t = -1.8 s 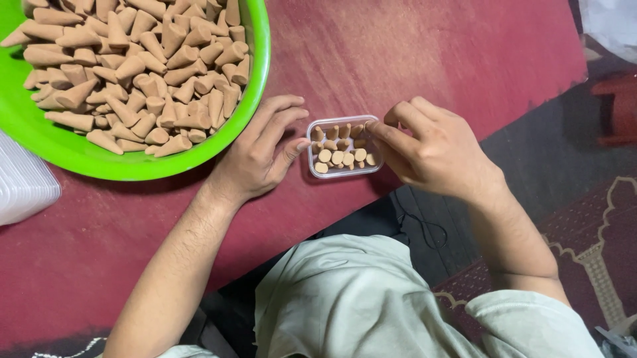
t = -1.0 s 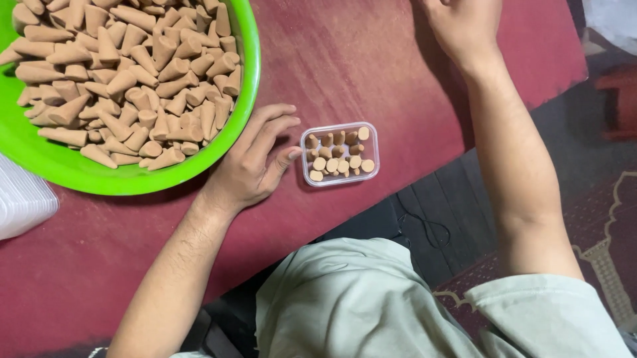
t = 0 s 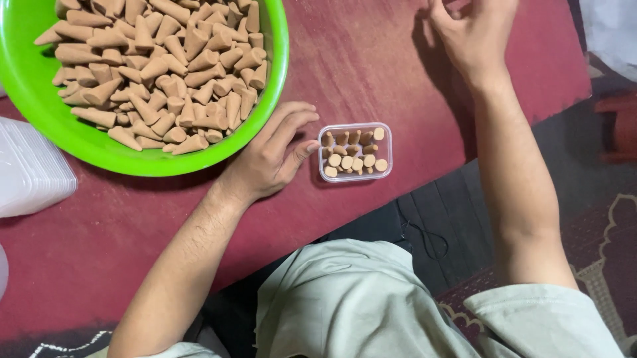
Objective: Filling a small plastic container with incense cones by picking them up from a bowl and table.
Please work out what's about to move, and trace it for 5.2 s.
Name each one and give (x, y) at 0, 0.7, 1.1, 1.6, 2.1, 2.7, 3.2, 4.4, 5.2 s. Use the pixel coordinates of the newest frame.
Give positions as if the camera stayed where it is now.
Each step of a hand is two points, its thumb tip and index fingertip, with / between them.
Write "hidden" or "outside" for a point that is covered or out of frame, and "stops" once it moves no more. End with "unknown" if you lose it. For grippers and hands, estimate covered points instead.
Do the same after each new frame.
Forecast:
left hand: (318, 143)/(317, 120) (321, 143)/(323, 119) (320, 141)/(321, 119) (320, 142)/(321, 120) (320, 141)/(322, 118) (334, 161)/(340, 130) (332, 154)/(338, 129) (332, 161)/(337, 133) (332, 161)/(337, 135)
right hand: outside/(446, 10) (344, 137)/(328, 134) (330, 150)/(336, 149) (334, 151)/(347, 150) (435, 97)/(423, 97) (436, 109)/(425, 106) (446, 84)/(441, 75) (417, 114)/(408, 101) (383, 145)/(379, 138)

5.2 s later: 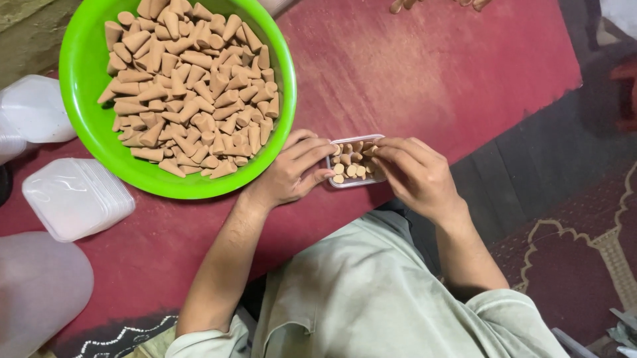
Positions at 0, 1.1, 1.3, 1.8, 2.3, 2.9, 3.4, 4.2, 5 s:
tan incense cone: hidden hidden hidden (483, 4) (486, 44) (367, 160) (350, 157) (354, 160) (363, 156)
right hand: (376, 157)/(372, 152) (376, 161)/(372, 157) (417, 115)/(416, 108) outside/(492, 18) (495, 38)/(505, 40) (382, 161)/(374, 155) (362, 157)/(354, 156) (362, 161)/(358, 162) (373, 157)/(367, 156)

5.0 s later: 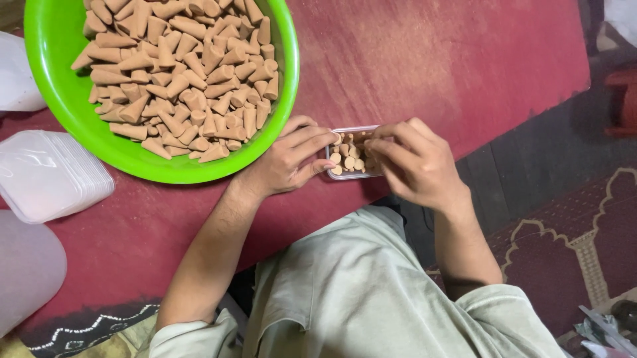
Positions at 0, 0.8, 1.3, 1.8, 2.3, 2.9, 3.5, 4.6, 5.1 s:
tan incense cone: hidden outside (444, 70) (352, 148) (349, 150) stops
left hand: (337, 164)/(340, 138) (336, 164)/(338, 129) (331, 163)/(335, 129) (332, 167)/(340, 131) (332, 166)/(337, 132) (333, 167)/(339, 134) (337, 174)/(345, 143) (339, 178)/(344, 140) (342, 181)/(350, 143)
right hand: (376, 150)/(369, 148) outside/(500, 8) (451, 62)/(446, 54) (362, 153)/(356, 145) (351, 157)/(351, 152) (358, 150)/(355, 150) (421, 112)/(417, 108) (502, 26)/(503, 29) unknown

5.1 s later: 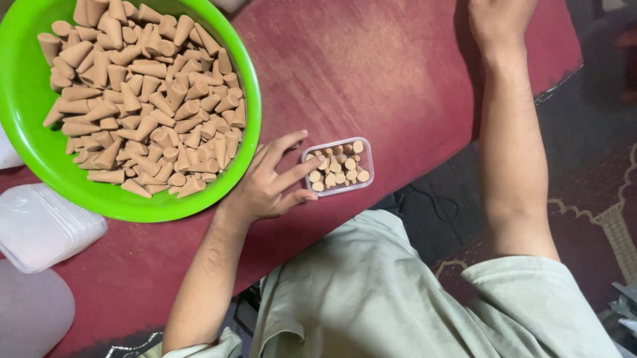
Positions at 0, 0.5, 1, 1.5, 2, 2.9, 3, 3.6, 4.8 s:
tan incense cone: hidden hidden (410, 132) (345, 154) (333, 152) (342, 151) stops
tan incense cone: hidden hidden hidden hidden hidden hidden hidden (431, 14) (328, 149)
left hand: (316, 199)/(321, 159) (321, 214)/(325, 172) (322, 219)/(325, 178) (320, 216)/(324, 169) (316, 211)/(318, 164) (307, 194)/(308, 152) (299, 184)/(303, 148) (302, 172)/(308, 151) (318, 193)/(319, 164)

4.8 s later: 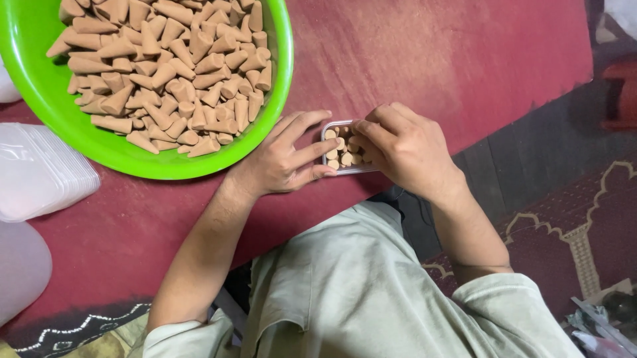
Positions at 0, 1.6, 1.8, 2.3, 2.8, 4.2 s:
tan incense cone: hidden hidden (430, 77) (344, 129) stops
left hand: (339, 172)/(343, 142) (333, 162)/(334, 126) (331, 163)/(335, 129) (332, 165)/(338, 128) (331, 165)/(337, 133) (334, 166)/(340, 133)

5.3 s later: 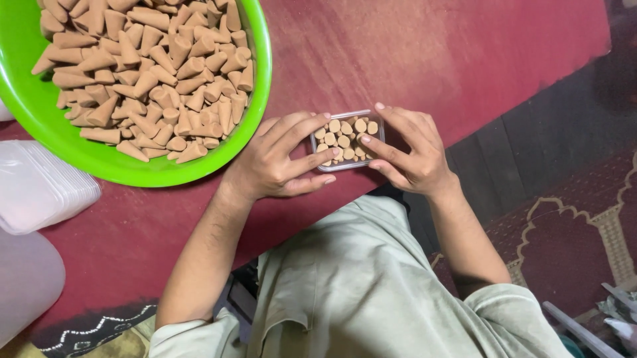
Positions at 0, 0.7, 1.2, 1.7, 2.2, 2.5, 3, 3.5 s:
left hand: (336, 179)/(339, 156) (321, 161)/(325, 128) (316, 151)/(318, 126) (311, 155)/(314, 127) (325, 160)/(325, 124) (326, 161)/(326, 124) (327, 163)/(327, 123) (327, 169)/(330, 127)
right hand: (371, 165)/(362, 140) (431, 95)/(438, 65) (350, 157)/(352, 155) (333, 155)/(341, 151) (332, 160)/(344, 154) (333, 164)/(344, 157) (334, 168)/(347, 158) (358, 166)/(362, 155)

